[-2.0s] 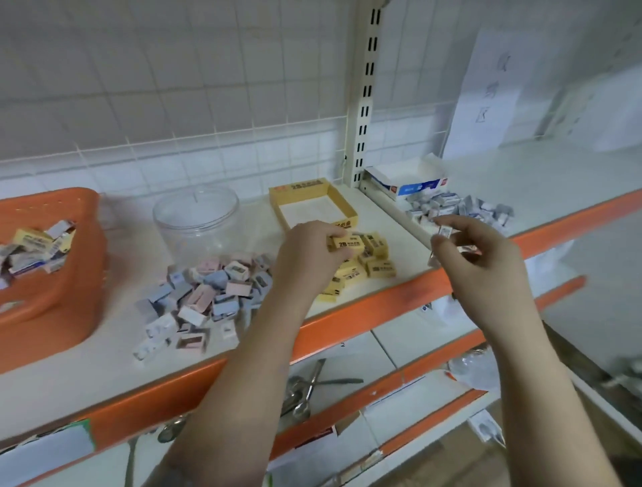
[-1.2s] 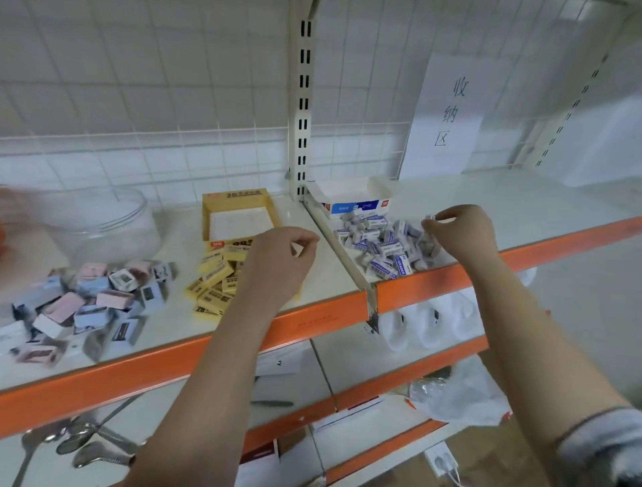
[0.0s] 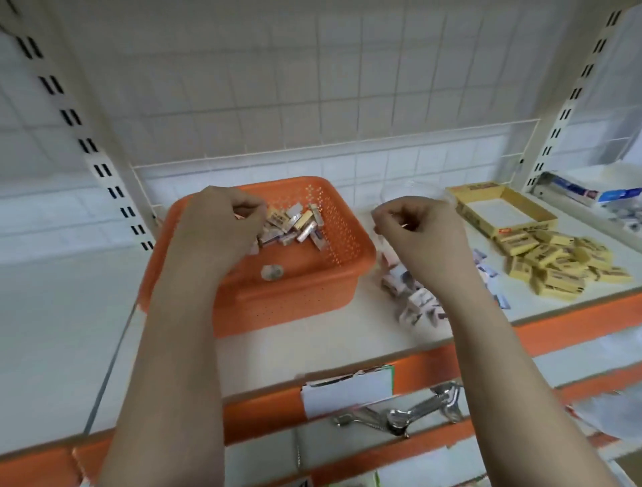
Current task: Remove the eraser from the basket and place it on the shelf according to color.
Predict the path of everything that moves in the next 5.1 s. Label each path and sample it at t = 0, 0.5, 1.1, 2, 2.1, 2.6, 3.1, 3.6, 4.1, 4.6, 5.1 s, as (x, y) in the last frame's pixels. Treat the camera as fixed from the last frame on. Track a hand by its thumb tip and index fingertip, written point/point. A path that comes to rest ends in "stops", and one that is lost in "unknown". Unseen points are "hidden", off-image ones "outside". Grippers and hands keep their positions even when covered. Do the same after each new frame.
small pale blue eraser: hidden (295, 209) (298, 195) (371, 221) (376, 222) (507, 244) (512, 247) hidden hidden hidden hidden
yellow 2B eraser: (278, 218) (278, 218) (278, 218) (281, 204) (287, 199) (385, 212) (476, 269) (479, 247) (622, 239) (601, 235) hidden
left hand: (262, 204)/(270, 200) (208, 222)/(220, 222) (229, 214)/(236, 221) (289, 208)/(277, 198) (295, 205)/(283, 194) (388, 220)/(374, 210) (469, 273)/(458, 267) (468, 252)/(460, 242) (608, 242)/(601, 230) (595, 229)/(579, 219) (487, 200)/(489, 200)
right hand: (381, 216)/(371, 222) (298, 208)/(295, 200) (296, 187)/(304, 189) (375, 215)/(366, 215) (379, 214)/(368, 214) (507, 237)/(500, 229) (512, 246)/(510, 238) (504, 231)/(499, 230) outside outside (627, 236)/(617, 237)

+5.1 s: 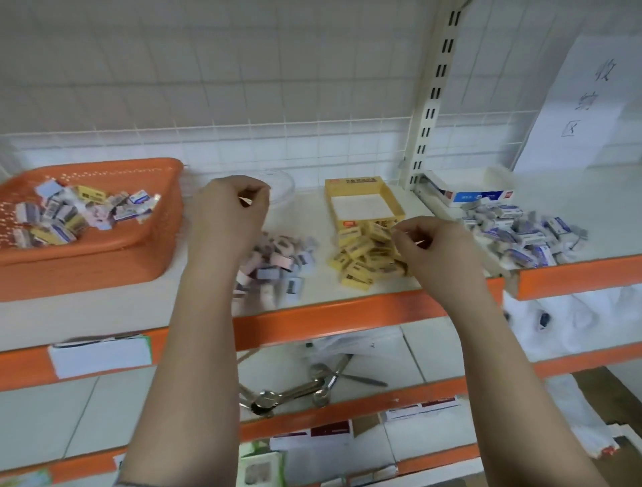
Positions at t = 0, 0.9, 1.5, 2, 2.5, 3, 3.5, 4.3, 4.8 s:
yellow 2B eraser: (166, 204) (166, 204) (166, 204) (148, 171) (193, 210) (202, 205) (287, 211) (398, 285) (393, 283)
white eraser with blue sleeve: hidden hidden hidden hidden hidden (140, 186) (169, 182) (323, 235) (417, 210)
left hand: (262, 187)/(273, 188) outside/(18, 200) outside/(11, 208) (96, 187)/(104, 194) (152, 213)/(152, 207) (137, 197)/(135, 191) (172, 195)/(166, 185) (329, 242)/(321, 236) (422, 217)/(416, 209)
right hand: (398, 231)/(391, 231) (135, 178)/(134, 175) (162, 188)/(160, 193) (125, 169)/(121, 172) (165, 213)/(147, 206) (162, 206)/(139, 200) (248, 212)/(233, 205) (410, 273)/(393, 269) (492, 267)/(480, 264)

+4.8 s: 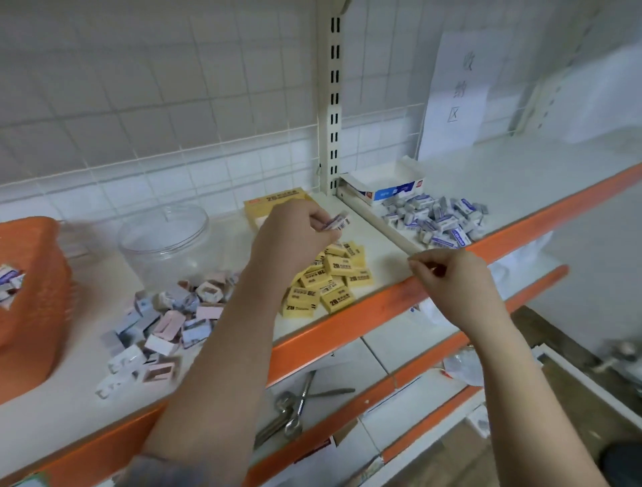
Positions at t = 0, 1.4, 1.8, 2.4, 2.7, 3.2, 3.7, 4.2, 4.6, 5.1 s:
white eraser with blue sleeve: (43, 271) (43, 271) (43, 271) (43, 271) (44, 275) outside (11, 280) (127, 310) (394, 286) (487, 211)
white eraser with blue sleeve: hidden hidden hidden hidden hidden hidden (8, 272) (15, 294) (241, 268) (370, 238)
left hand: (342, 229)/(335, 222) (160, 219)/(168, 230) outside outside outside (19, 298)/(19, 291) (11, 280)/(8, 278) (23, 301)/(25, 301) (250, 272)/(247, 272) (383, 229)/(372, 238)
right hand: (415, 262)/(405, 261) (277, 281)/(273, 279) (76, 307)/(75, 312) (36, 255)/(41, 253) (46, 269)/(46, 257) outside (31, 285)/(43, 282) (131, 313)/(152, 317) (390, 284)/(401, 290) (489, 217)/(488, 208)

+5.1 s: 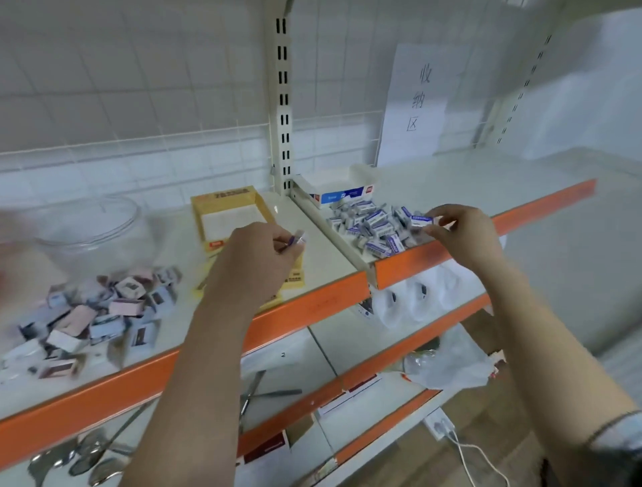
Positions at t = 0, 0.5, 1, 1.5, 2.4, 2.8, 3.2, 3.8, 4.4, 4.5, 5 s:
white eraser with blue sleeve: (295, 241) (329, 194) (374, 189) hidden hidden hidden hidden hidden hidden hidden hidden
left hand: (306, 233)/(299, 242) (334, 196)/(329, 197) (373, 193)/(369, 195) (322, 187)/(331, 192) outside outside outside outside outside outside outside
right hand: (424, 226)/(424, 218) (428, 238)/(421, 223) (436, 205)/(426, 203) (400, 214)/(388, 217) outside outside outside outside outside outside outside

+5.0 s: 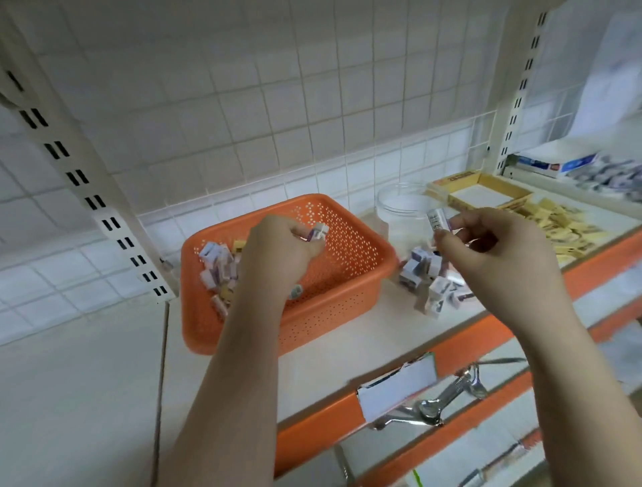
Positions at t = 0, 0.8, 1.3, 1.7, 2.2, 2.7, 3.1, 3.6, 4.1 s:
white eraser with blue sleeve: (438, 221) outside outside hidden hidden hidden hidden hidden hidden
white eraser with blue sleeve: (317, 233) (619, 212) (622, 166) (632, 143) hidden hidden hidden hidden hidden
left hand: (327, 237)/(319, 236) (630, 209)/(610, 201) (639, 164)/(624, 162) (641, 147)/(628, 146) (633, 144)/(631, 147) (574, 180)/(567, 194) (365, 230)/(362, 226) (230, 263)/(237, 254) (217, 280)/(225, 271)
right hand: (439, 230)/(442, 229) outside outside outside outside outside (520, 243)/(527, 260) (302, 231)/(296, 231) (283, 259)/(272, 254)

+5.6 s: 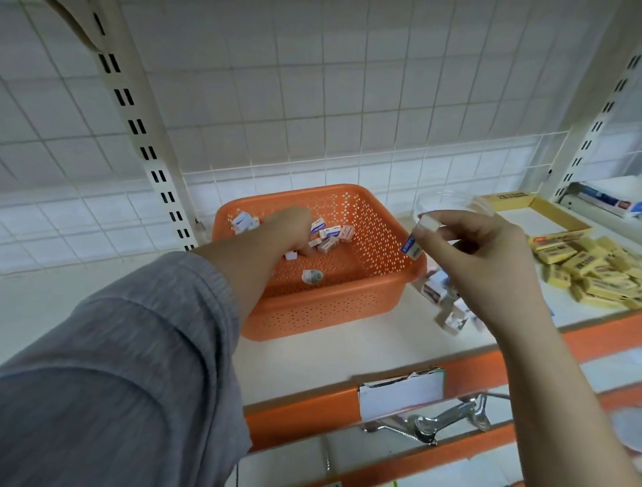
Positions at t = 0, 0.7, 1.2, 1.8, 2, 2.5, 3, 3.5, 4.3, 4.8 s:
white eraser with blue sleeve: (419, 237) (456, 263) outside outside outside outside outside outside hidden hidden
white eraser with blue sleeve: hidden (343, 236) (524, 261) outside outside outside outside hidden hidden hidden
left hand: (311, 255)/(305, 241) (337, 230)/(344, 225) (504, 261)/(515, 260) outside outside outside outside outside (328, 243)/(334, 246) (276, 249)/(285, 249)
right hand: (417, 225)/(420, 221) (450, 253)/(456, 237) outside outside outside outside outside outside (459, 275)/(462, 297) (343, 212)/(338, 215)

